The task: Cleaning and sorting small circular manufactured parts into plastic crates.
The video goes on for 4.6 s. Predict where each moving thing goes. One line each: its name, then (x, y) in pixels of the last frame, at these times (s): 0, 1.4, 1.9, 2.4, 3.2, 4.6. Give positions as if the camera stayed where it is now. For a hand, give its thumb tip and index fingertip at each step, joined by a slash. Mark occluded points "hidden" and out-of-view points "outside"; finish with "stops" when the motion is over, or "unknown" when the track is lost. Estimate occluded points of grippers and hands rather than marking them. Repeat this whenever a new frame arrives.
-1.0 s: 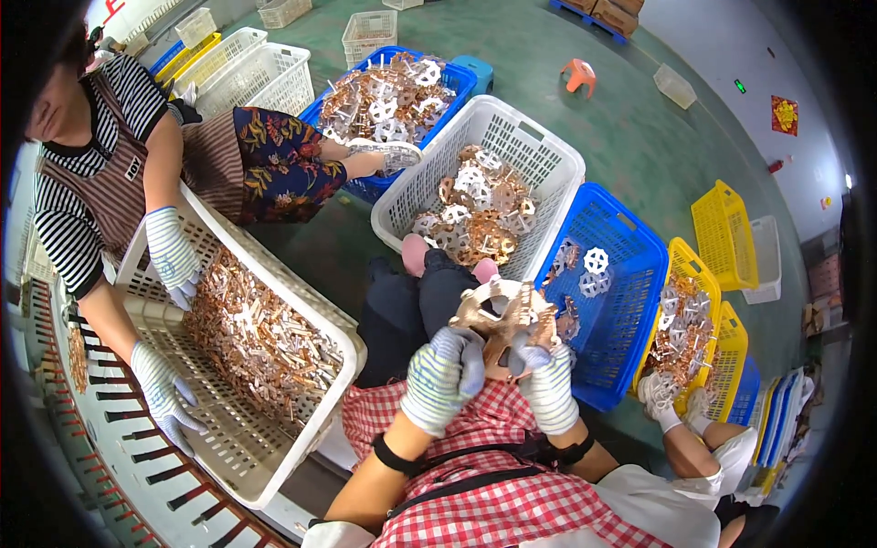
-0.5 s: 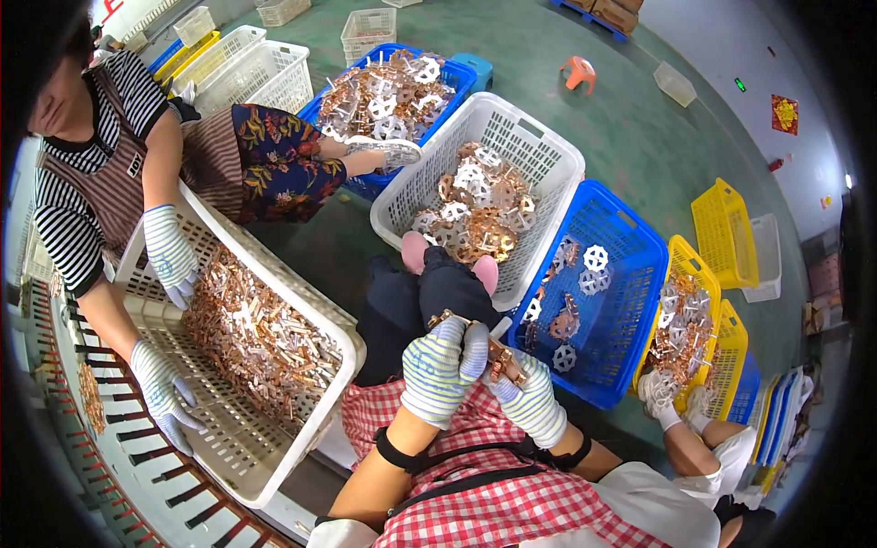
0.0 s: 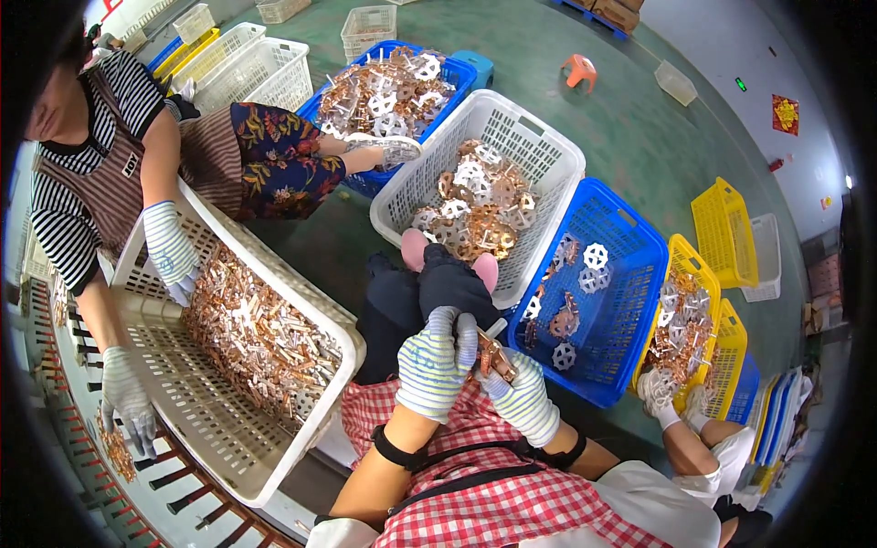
copper-colored circular plastic frame: (489, 355) (479, 354) (469, 330) (564, 259) hidden hidden
copper-colored circular plastic frame: hidden (74, 363) (74, 363) (74, 363) (119, 438) (398, 303)
left hand: (470, 322)/(458, 313) (463, 322)/(450, 325) (493, 349)/(475, 334) (307, 373)/(317, 360) (127, 450)/(128, 435) (393, 276)/(408, 282)
right hand: (479, 372)/(478, 359) (475, 367)/(466, 353) (478, 367)/(476, 348) (578, 272)/(575, 255) (497, 230)/(491, 215) (448, 348)/(449, 307)

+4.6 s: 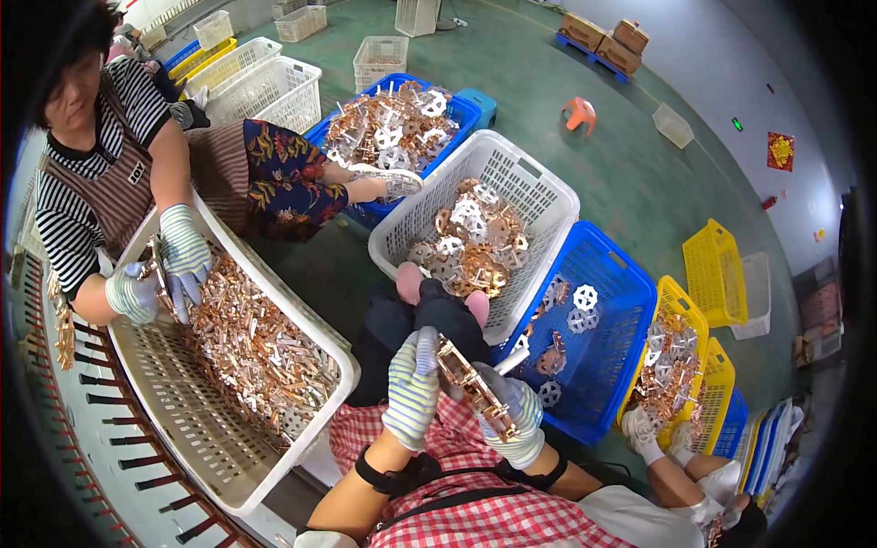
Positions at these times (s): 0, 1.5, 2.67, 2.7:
copper-colored circular plastic frame: (474, 388) (529, 341) (501, 375) (497, 383)
left hand: (433, 339)/(442, 343) (443, 346)/(448, 346) (257, 393)/(247, 369) (287, 394)/(275, 362)
right hand: (475, 404)/(482, 368) (537, 359)/(530, 352) (517, 392)/(511, 370) (512, 399)/(505, 380)

